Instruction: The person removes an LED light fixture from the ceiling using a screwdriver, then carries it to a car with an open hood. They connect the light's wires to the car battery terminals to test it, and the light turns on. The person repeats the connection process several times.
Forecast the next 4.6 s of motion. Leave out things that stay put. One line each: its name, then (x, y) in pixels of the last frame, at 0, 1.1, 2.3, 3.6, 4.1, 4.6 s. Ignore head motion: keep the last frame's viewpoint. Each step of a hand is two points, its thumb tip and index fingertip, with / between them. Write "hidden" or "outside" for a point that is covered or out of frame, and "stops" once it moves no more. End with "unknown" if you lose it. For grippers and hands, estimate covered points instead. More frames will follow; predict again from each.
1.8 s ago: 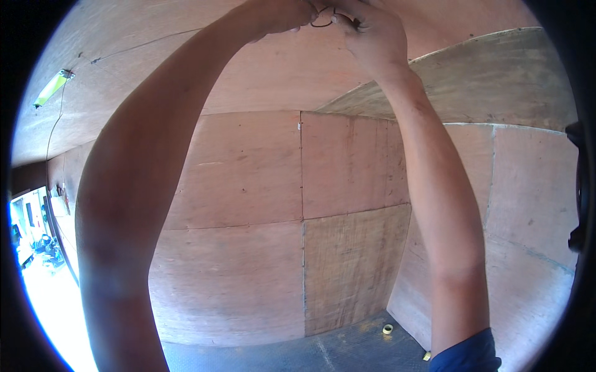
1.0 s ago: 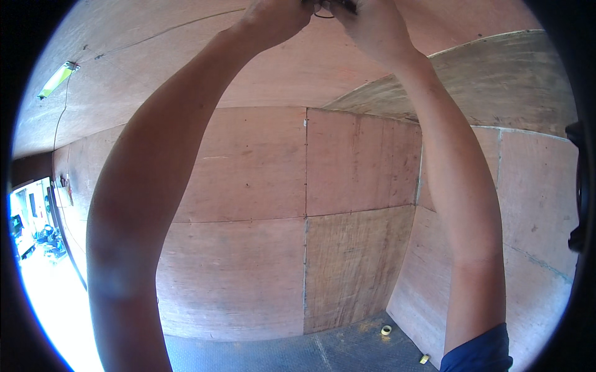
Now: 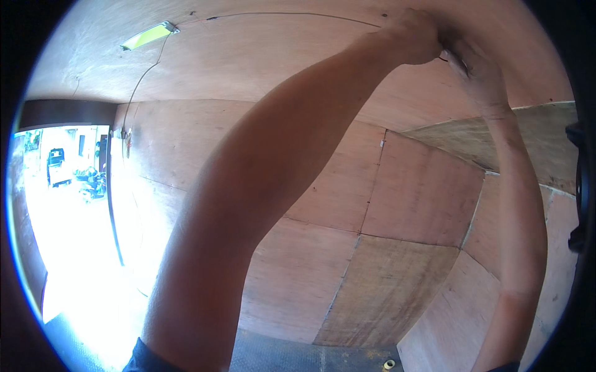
thin electrical wire: (130, 100) (130, 100) (146, 253) (95, 204) (85, 190) (83, 146)
left hand: (436, 47)/(429, 37) (442, 43)/(444, 36) (135, 194)/(96, 165) (69, 233)/(73, 238) (71, 196)/(72, 192) (74, 153)/(76, 151)
right hand: (447, 51)/(446, 40) (453, 49)/(449, 33) (401, 233)/(401, 219) (83, 260)/(83, 255) (76, 198)/(75, 201) (75, 155)/(75, 159)

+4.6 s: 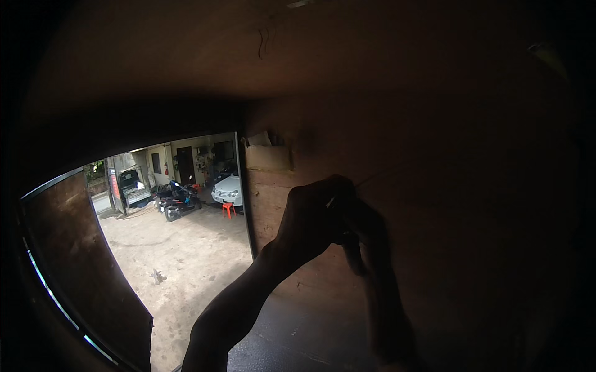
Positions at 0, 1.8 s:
thin electrical wire: (368, 179) (432, 5)
left hand: (346, 199)/(348, 193) (265, 20)/(264, 14)
right hand: (347, 203)/(339, 209) (301, 6)/(311, 7)

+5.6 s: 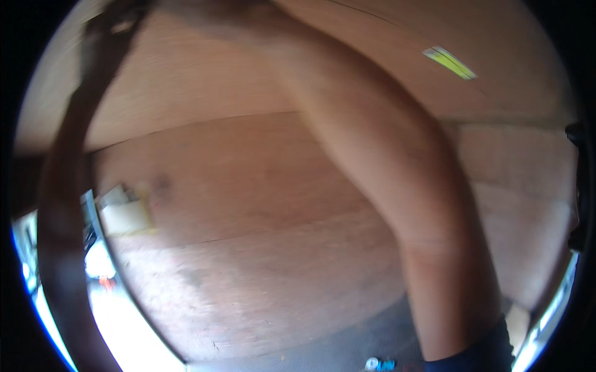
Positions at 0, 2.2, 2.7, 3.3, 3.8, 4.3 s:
thin electrical wire: (359, 9) hidden (326, 1) (380, 20) (355, 7) outside

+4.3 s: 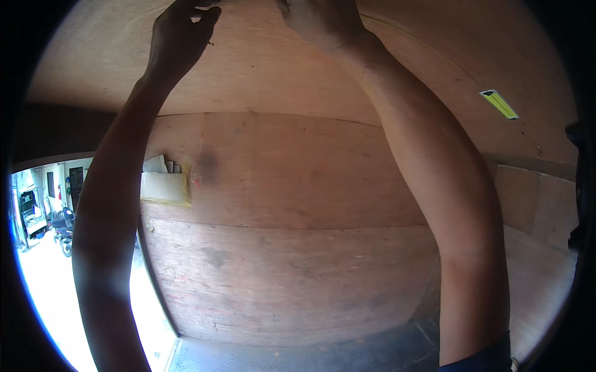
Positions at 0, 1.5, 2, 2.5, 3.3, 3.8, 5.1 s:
thin electrical wire: (400, 30) hidden hidden hidden hidden hidden (502, 168)

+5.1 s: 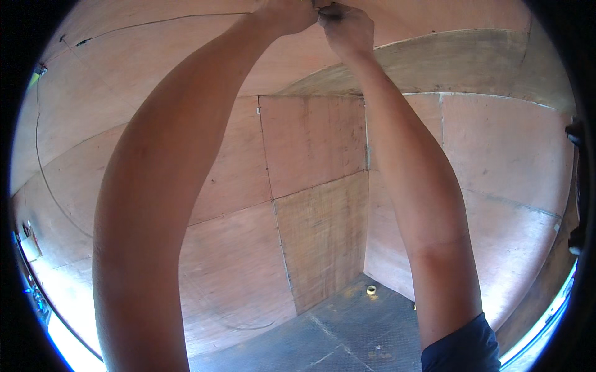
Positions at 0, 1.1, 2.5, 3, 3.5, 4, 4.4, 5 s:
thin electrical wire with black taped splice: (191, 16) (180, 24) hidden hidden hidden hidden hidden hidden
left hand: (304, 5)/(310, 6) outside unknown
right hand: (317, 16)/(318, 15) (330, 12)/(334, 7) outside outside outside outside outside outside

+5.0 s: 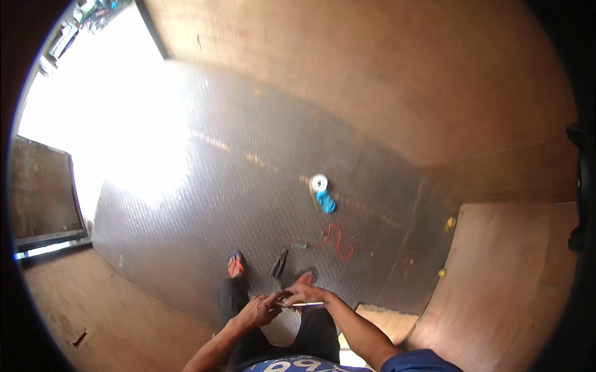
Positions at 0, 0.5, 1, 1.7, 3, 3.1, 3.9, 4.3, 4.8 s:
right hand: (288, 300)/(283, 303) (525, 211)/(567, 163) unknown

